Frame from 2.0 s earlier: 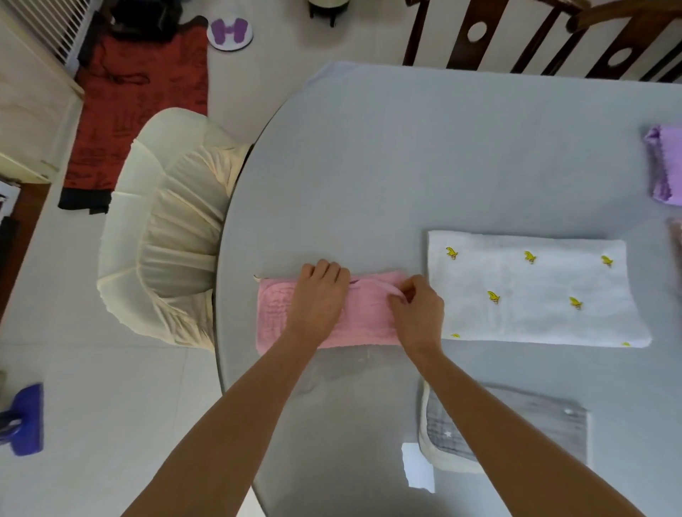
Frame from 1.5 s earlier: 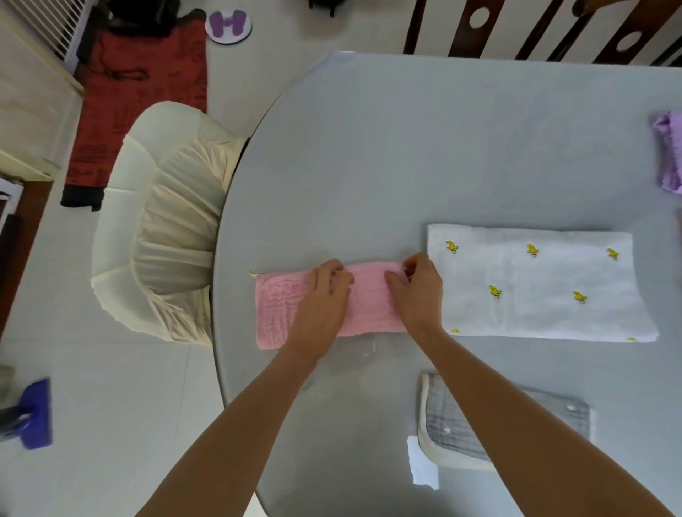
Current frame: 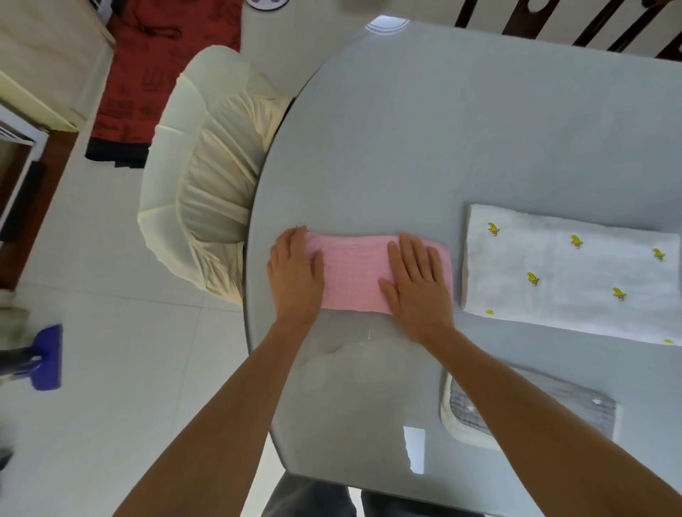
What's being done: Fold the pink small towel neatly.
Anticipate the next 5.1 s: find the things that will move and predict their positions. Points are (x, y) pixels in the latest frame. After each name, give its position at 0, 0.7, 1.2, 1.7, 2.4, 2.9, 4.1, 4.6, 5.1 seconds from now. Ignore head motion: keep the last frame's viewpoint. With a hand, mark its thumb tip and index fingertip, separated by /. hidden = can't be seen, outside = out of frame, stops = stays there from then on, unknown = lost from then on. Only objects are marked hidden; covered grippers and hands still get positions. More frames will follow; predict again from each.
small pink towel: (360, 273) (361, 269) (363, 271) (367, 272) (365, 276) (355, 294) (352, 297) (440, 264) outside
left hand: (314, 253)/(302, 231) (297, 222)/(292, 230) (302, 247)/(287, 260) (304, 242)/(294, 264) (299, 235)/(291, 246) (287, 265)/(275, 269) (300, 274)/(288, 278) (480, 241)/(470, 226) outside
right hand: (385, 277)/(395, 247) (348, 265)/(367, 232) (354, 261)/(364, 231) (413, 241)/(446, 226) (426, 232)/(422, 249) (415, 249)/(421, 259) (394, 286)/(399, 285) (520, 315)/(504, 292) outside

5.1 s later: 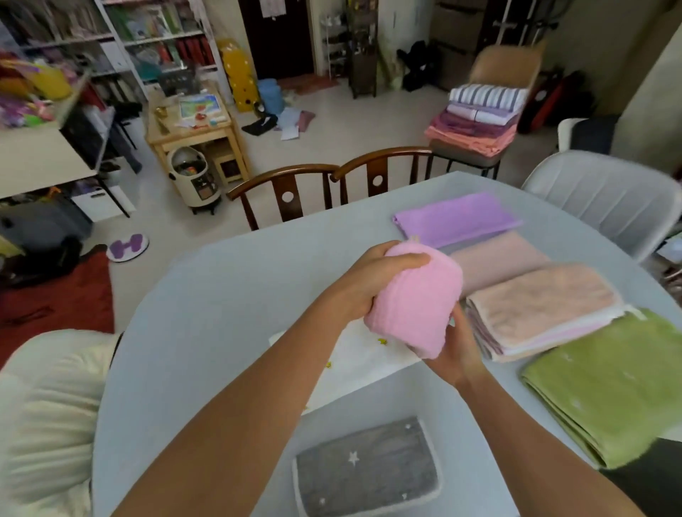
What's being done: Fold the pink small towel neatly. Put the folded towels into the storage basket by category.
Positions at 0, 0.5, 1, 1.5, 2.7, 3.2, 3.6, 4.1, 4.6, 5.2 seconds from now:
small pink towel: (418, 298) (564, 276) (565, 288) (562, 295) (571, 299) (571, 299) (571, 299) (571, 299) (571, 299) (557, 314)
gray star-patterned towel: (367, 469) (367, 469) hidden hidden (385, 478) (389, 452) (511, 329) (553, 293) (552, 301) (557, 296)
stack of small pastel towels: (543, 307) (543, 307) (543, 307) (543, 307) (543, 307) (543, 307) (543, 307) (543, 307) (559, 326) (566, 316)
left hand: (427, 260)/(425, 254) (507, 254)/(504, 264) (497, 280)/(488, 286) (541, 302)/(512, 287) (335, 467)/(324, 456) (343, 443)/(338, 437) (463, 335)/(454, 331) (511, 292)/(497, 298) (535, 299)/(506, 323) (534, 297)/(494, 310)
right hand: (449, 297)/(414, 290) (592, 259)/(598, 272) (586, 262)/(597, 269) (568, 279)/(566, 265) (430, 438)/(433, 433) (441, 437)/(446, 437) (579, 308)/(578, 317) (612, 268)/(613, 263) (535, 299)/(527, 274) (577, 280)/(622, 273)

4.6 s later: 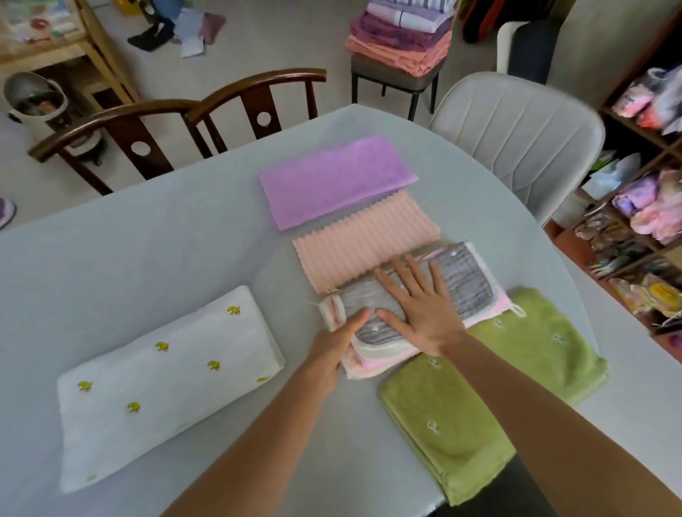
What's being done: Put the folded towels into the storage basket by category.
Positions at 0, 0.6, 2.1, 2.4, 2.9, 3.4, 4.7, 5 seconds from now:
small pink towel: (492, 307) (397, 331) hidden hidden hidden hidden hidden hidden
gray star-patterned towel: (410, 298) (425, 285) (401, 379) outside hidden hidden hidden hidden
stack of small pastel towels: (400, 346) (420, 322) (391, 401) outside hidden hidden hidden hidden
left hand: (375, 311)/(359, 328) (389, 297)/(350, 310) (381, 359)/(317, 337) outside/(422, 472) unknown
right hand: (379, 308)/(380, 268) (443, 269)/(499, 252) (414, 378)/(465, 371) outside unknown

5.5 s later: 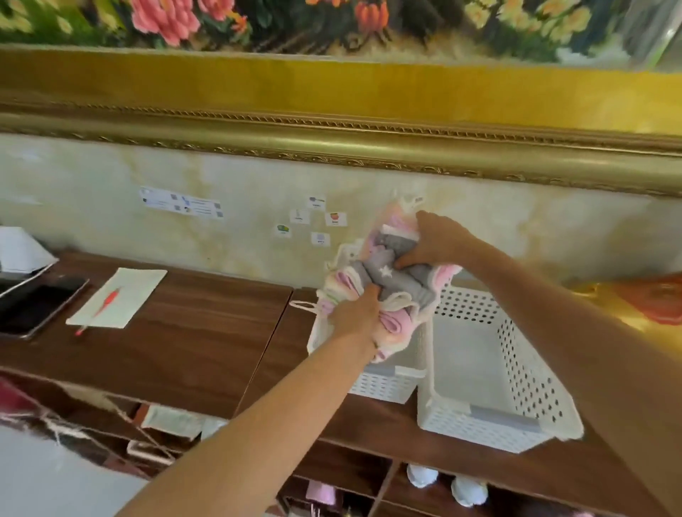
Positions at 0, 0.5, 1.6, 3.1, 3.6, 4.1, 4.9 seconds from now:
gray star-patterned towel: (390, 277) (345, 295) (313, 328) (310, 338) (327, 335) (353, 321) (329, 334)
stack of small pastel towels: (386, 296) (354, 323) (338, 342) (318, 363) (337, 350) (352, 333) (322, 338)
white perforated storage basket: (375, 357) (375, 357) (317, 354) (316, 350) (333, 344) (353, 337) (327, 339)
left hand: (381, 278)/(377, 303) (315, 283)/(301, 310) (291, 359)/(265, 321) (285, 383)/(282, 326) (351, 380)/(324, 353) (376, 385)/(351, 384) outside
right hand: (392, 263)/(413, 227) (344, 285)/(380, 272) (322, 295)/(297, 251) (339, 346)/(314, 305) (358, 315)/(325, 286) (370, 303)/(358, 283) (59, 383)/(89, 397)

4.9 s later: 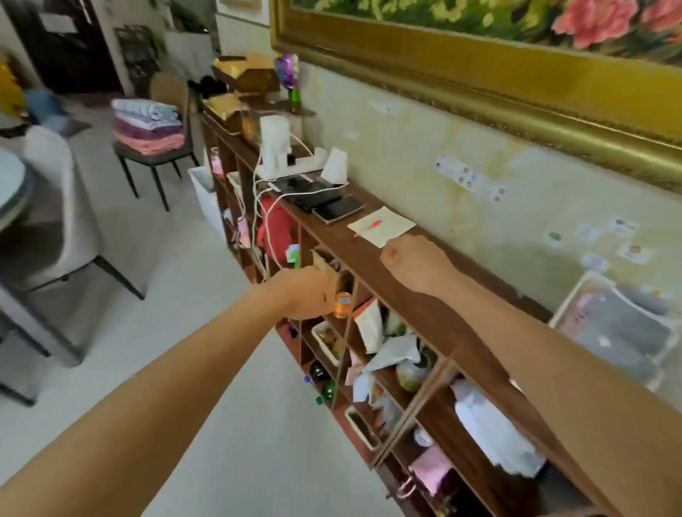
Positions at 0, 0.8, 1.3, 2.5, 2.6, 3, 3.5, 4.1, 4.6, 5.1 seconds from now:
left hand: (331, 303)/(320, 309) outside outside outside outside outside outside outside outside outside
right hand: (387, 252)/(396, 270) outside outside outside outside outside outside outside outside outside

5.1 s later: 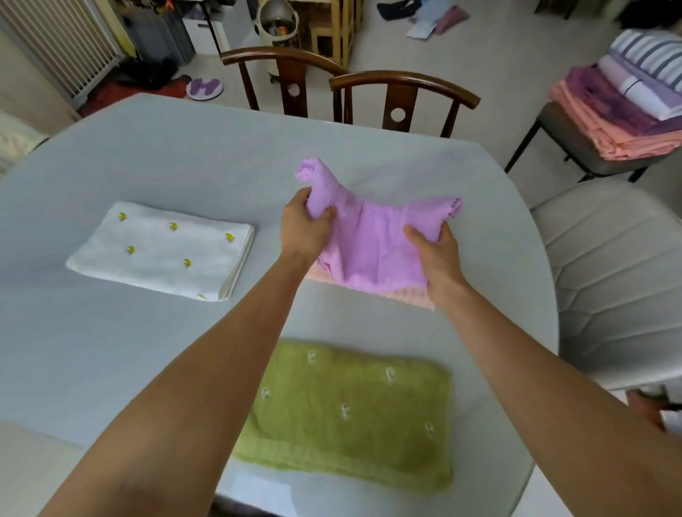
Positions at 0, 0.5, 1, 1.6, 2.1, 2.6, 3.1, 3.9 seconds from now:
purple towel: (375, 240) (356, 362) (354, 377) (368, 377) (365, 418) stops
white towel with yellow prints: (165, 250) (165, 250) (165, 250) (165, 250) (165, 250) (161, 253) (212, 280) (216, 287)
left hand: (330, 209)/(324, 198) (268, 405)/(262, 366) (236, 427)/(214, 399) (242, 394)/(240, 355) (203, 333)/(191, 309) (210, 315)/(185, 284) (203, 282)/(200, 279) (166, 285)/(160, 290)
right hand: (405, 230)/(420, 215) (400, 409)/(429, 378) (421, 462)/(444, 433) (438, 440)/(449, 397) (271, 318)/(284, 305) (196, 265)/(212, 268) (272, 272)/(269, 246) (229, 278)/(218, 255)

